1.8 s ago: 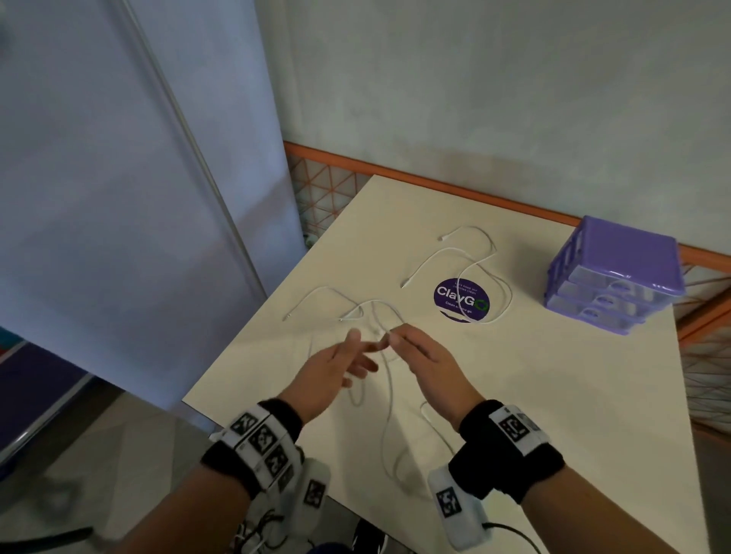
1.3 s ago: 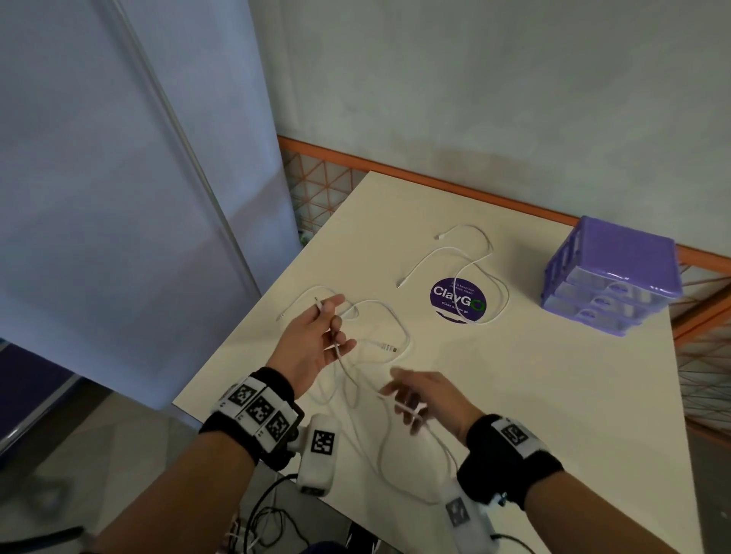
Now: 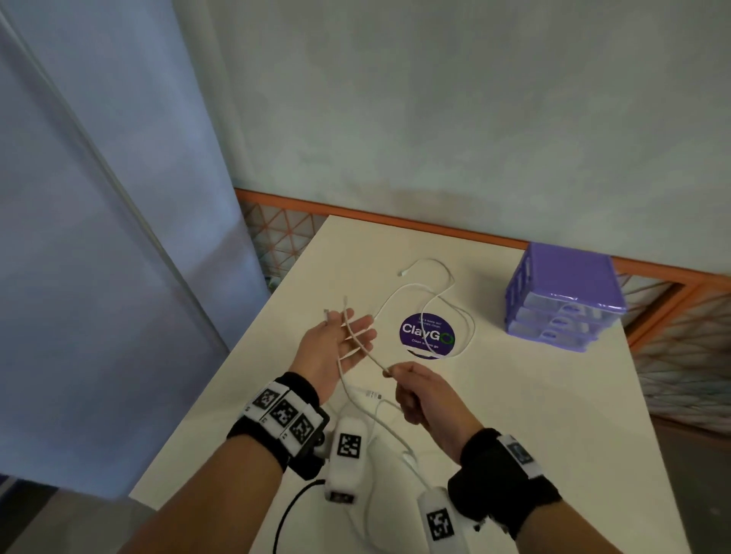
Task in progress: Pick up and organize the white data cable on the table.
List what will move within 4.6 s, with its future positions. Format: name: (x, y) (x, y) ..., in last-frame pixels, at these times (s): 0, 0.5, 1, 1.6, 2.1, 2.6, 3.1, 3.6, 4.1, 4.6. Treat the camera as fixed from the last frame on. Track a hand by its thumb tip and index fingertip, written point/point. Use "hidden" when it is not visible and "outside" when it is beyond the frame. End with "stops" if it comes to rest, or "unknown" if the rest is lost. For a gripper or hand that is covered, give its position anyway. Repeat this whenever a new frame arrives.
white data cable: (360, 406) (378, 389) (381, 385) (388, 391) (428, 376) (448, 374) (447, 361) (446, 367) (448, 377) (454, 395)
white data cable: (377, 363) (405, 367) (413, 339) (430, 359) hidden hidden hidden hidden hidden hidden
white data cable: (432, 299) (432, 299) (432, 297) (431, 305) (436, 342) hidden hidden hidden hidden hidden
left hand: (340, 309)/(357, 311) (356, 303)/(369, 304) (359, 271)/(370, 284) (383, 303)/(386, 317) (417, 270)/(432, 278) (458, 278)/(473, 282) (419, 247)/(439, 253) (442, 257)/(455, 257) (471, 270)/(489, 283) (471, 259)/(489, 281)
right hand: (394, 371)/(383, 378) (415, 394)/(406, 408) (434, 341)/(431, 336) (442, 337)/(440, 341) (467, 406)/(472, 415) (469, 349)/(461, 342) (471, 357)/(474, 371) (482, 353)/(471, 342) (493, 262)/(481, 259) (491, 270)/(474, 256)

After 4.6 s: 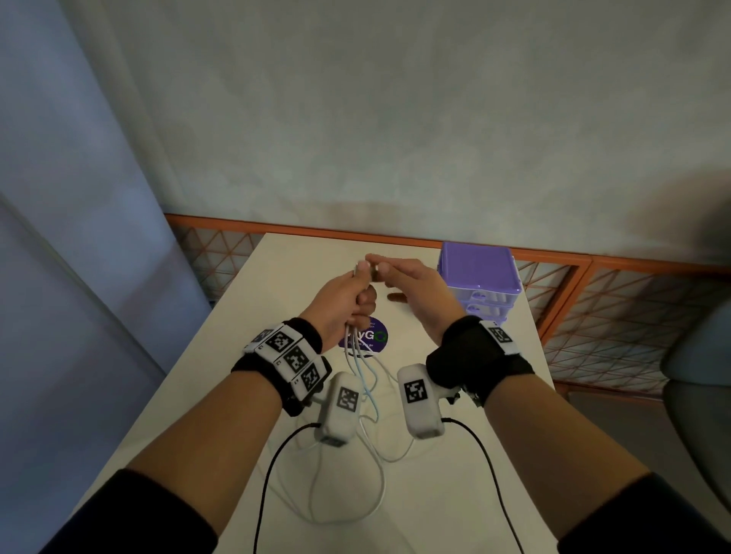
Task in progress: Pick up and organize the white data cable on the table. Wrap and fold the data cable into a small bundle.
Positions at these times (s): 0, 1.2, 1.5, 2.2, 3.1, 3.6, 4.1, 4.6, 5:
white data cable: (363, 379) (358, 374) (352, 381) (373, 262) (391, 239) (402, 245) (400, 288) (386, 299) (355, 317)
left hand: (366, 258)/(385, 276) (321, 307)/(325, 302) (348, 283)/(349, 303) (407, 305)/(393, 283) (369, 297)/(362, 320) (343, 311)/(343, 347) (329, 332)/(322, 374) (309, 309)/(309, 338) (333, 286)/(322, 316)
right hand: (383, 266)/(372, 256) (385, 300)/(382, 327) (360, 285)/(364, 315) (406, 211)/(395, 220) (463, 169)/(444, 173) (506, 163)/(488, 155) (510, 211)/(496, 205) (489, 279)/(479, 281) (394, 320)/(390, 286)

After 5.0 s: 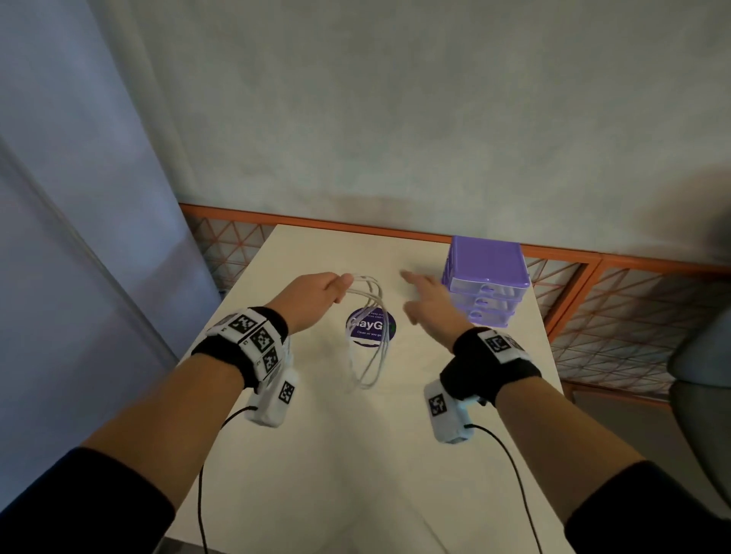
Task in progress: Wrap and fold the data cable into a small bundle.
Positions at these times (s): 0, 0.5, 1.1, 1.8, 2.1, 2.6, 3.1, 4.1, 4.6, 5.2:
white data cable: (368, 303) (370, 282) (378, 265) (382, 274) (382, 286) (381, 280) (371, 272) (391, 312) (391, 341) (416, 332)
left hand: (347, 273)/(336, 301) (345, 278)/(339, 283) (394, 286)/(389, 287) (394, 306)/(377, 315) (394, 320)/(377, 329) (391, 291)/(381, 310) (373, 262)/(358, 292) (388, 257)/(407, 280) (395, 268)/(380, 274) (433, 275)/(406, 286)
right hand: (405, 308)/(402, 275) (372, 293)/(390, 313) (433, 228)/(421, 267) (409, 239)/(412, 258) (397, 235)/(406, 267) (426, 216)/(418, 244) (422, 250)/(420, 225) (362, 312)/(369, 309) (362, 321)/(369, 313) (377, 332)/(391, 339)

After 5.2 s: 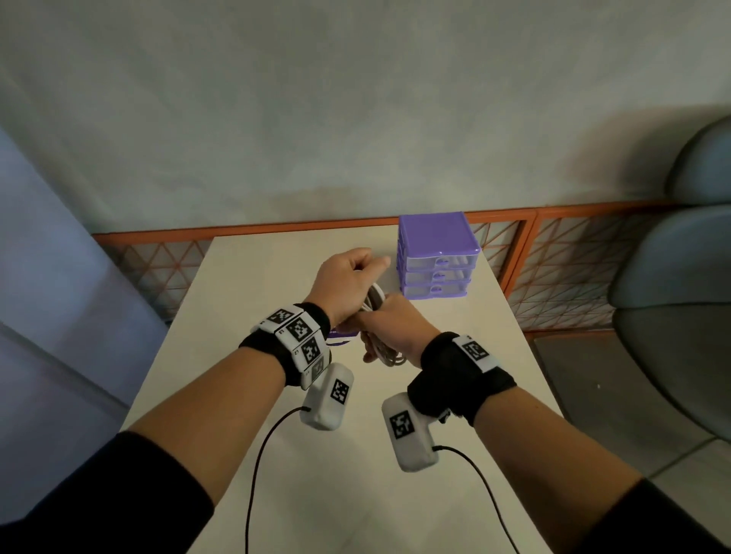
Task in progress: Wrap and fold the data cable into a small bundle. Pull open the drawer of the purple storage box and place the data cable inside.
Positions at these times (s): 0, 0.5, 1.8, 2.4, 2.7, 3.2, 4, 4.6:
white data cable: (380, 322) (471, 304) (462, 315) (486, 330) (451, 283) (438, 280) (431, 287) (440, 289)
clear drawer with purple handle: (437, 276) (437, 276) (450, 284) stops
left hand: (386, 259)/(360, 276) (419, 264)/(419, 270) (419, 258)/(418, 241) stops
right hand: (340, 331)/(357, 334) (444, 302)/(456, 309) (442, 302)/(439, 306) (462, 312)/(463, 335) (430, 285)/(453, 292) (425, 283)/(437, 290) (420, 278)/(460, 274) (438, 306)/(441, 296)

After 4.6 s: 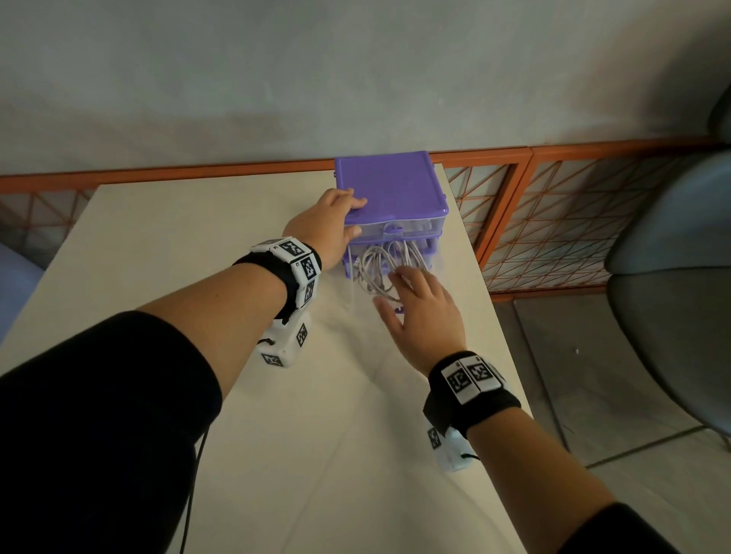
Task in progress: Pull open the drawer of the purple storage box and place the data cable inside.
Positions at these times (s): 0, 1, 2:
white data cable: (388, 268) (395, 252) hidden
clear drawer with purple handle: (386, 286) (394, 260) (397, 240)
left hand: (354, 224)/(360, 197) (379, 253)/(330, 201) (360, 254)/(340, 219)
right hand: (380, 296)/(390, 278) (417, 272)/(446, 235) (426, 250)/(443, 217)

